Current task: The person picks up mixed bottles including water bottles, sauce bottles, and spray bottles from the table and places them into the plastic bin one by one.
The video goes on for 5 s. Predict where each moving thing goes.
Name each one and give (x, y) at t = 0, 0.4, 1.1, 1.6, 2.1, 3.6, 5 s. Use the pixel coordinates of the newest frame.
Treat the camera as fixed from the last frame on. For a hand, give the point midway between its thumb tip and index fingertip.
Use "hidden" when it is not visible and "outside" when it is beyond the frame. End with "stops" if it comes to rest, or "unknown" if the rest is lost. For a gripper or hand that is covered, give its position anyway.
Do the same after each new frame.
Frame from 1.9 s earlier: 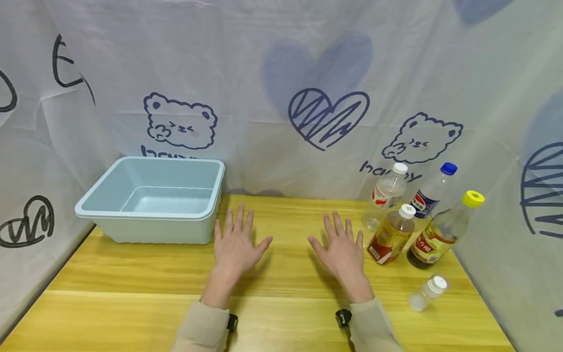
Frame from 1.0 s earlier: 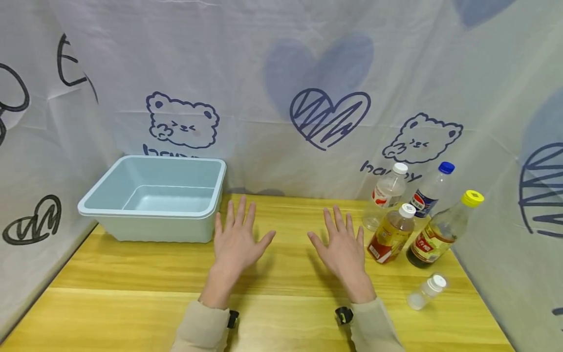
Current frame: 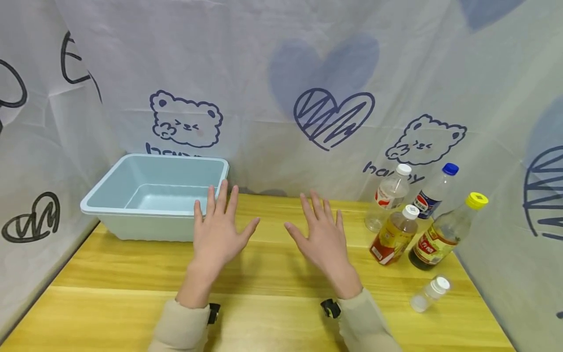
light blue plastic bin: (157, 196) (157, 196) (157, 196) (157, 196) (157, 196) (165, 197) (195, 205)
left hand: (247, 201) (223, 199) (183, 201) (153, 199) (130, 191) (125, 191) (154, 198)

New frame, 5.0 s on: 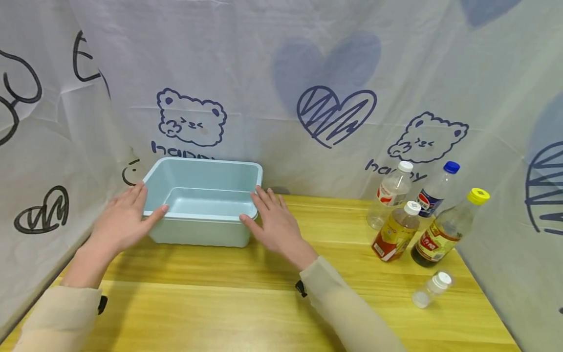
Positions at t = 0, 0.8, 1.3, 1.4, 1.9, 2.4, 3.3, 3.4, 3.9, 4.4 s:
light blue plastic bin: (200, 201) (226, 205) (243, 209) (246, 210) (262, 216) (276, 224) (288, 230) stops
left hand: (159, 194) (187, 197) (203, 203) (206, 204) (219, 211) (232, 222) (241, 227) (241, 227) unknown
right hand: (246, 202) (272, 207) (290, 213) (293, 214) unknown

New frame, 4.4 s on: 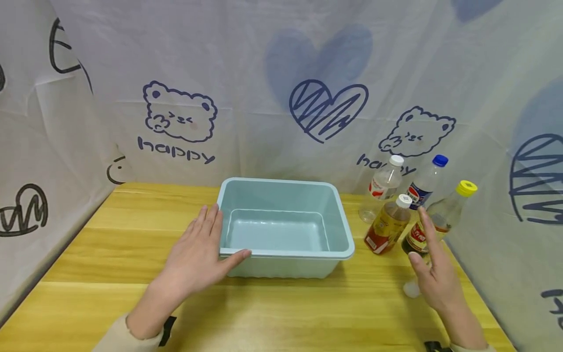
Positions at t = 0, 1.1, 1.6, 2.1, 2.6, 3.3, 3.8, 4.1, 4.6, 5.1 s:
small clear bottle with white cap: (413, 288) (413, 288) (413, 288) (419, 277) (416, 274) (404, 253) (390, 234) (383, 224) (366, 213) (341, 207)
right hand: (406, 226) (423, 249) (419, 259) (418, 261) (416, 257) (410, 241) (399, 221) (391, 211) (374, 199) (344, 195)

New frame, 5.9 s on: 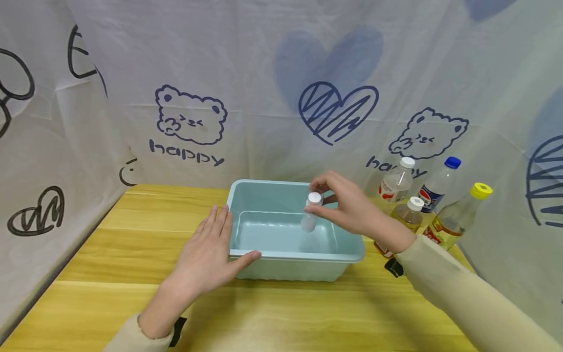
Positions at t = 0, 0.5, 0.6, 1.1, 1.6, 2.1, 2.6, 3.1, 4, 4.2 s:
small clear bottle with white cap: (311, 212) (292, 203) (287, 202) (266, 201) (257, 206) (251, 215) stops
right hand: (305, 199) (285, 192) (281, 190) (259, 189) (250, 195) (243, 202) (244, 204) (244, 204) (252, 187) (255, 182)

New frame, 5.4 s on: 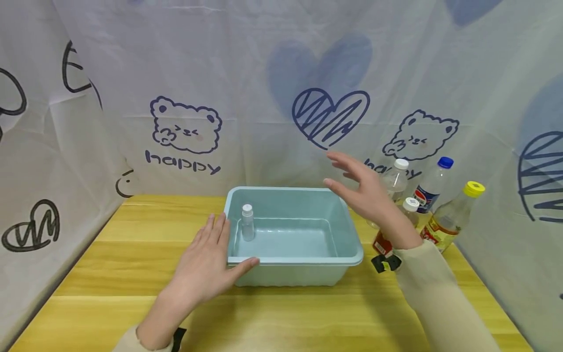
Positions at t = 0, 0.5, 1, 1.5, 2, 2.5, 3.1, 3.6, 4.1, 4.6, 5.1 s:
tea bottle with yellow and red label: (387, 238) (387, 238) (387, 238) (387, 238) (387, 238) (393, 230) (394, 230) (395, 225) (396, 214) (389, 204) (383, 195)
right hand: (322, 168) (352, 180) (386, 187) (399, 198) (399, 204) (398, 209) (399, 209) (401, 205) (403, 198) (399, 189) (396, 180)

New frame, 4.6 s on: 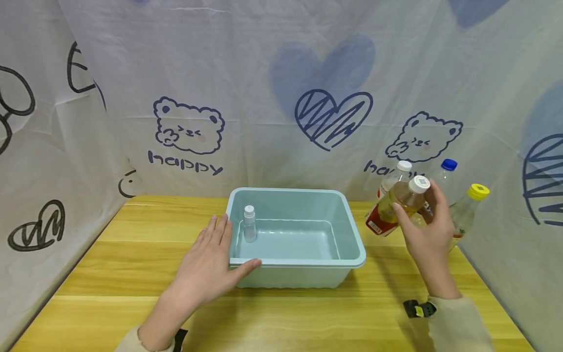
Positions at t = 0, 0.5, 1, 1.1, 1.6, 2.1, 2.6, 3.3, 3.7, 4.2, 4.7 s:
tea bottle with yellow and red label: (395, 206) (391, 197) (383, 186) (381, 184) (360, 171) (335, 163) (310, 163) (281, 182) (276, 199) (273, 214) (269, 219)
right hand: (402, 191) (399, 181) (391, 171) (389, 169) (366, 156) (340, 146) (312, 142) (280, 162) (273, 180) (271, 194) (269, 200)

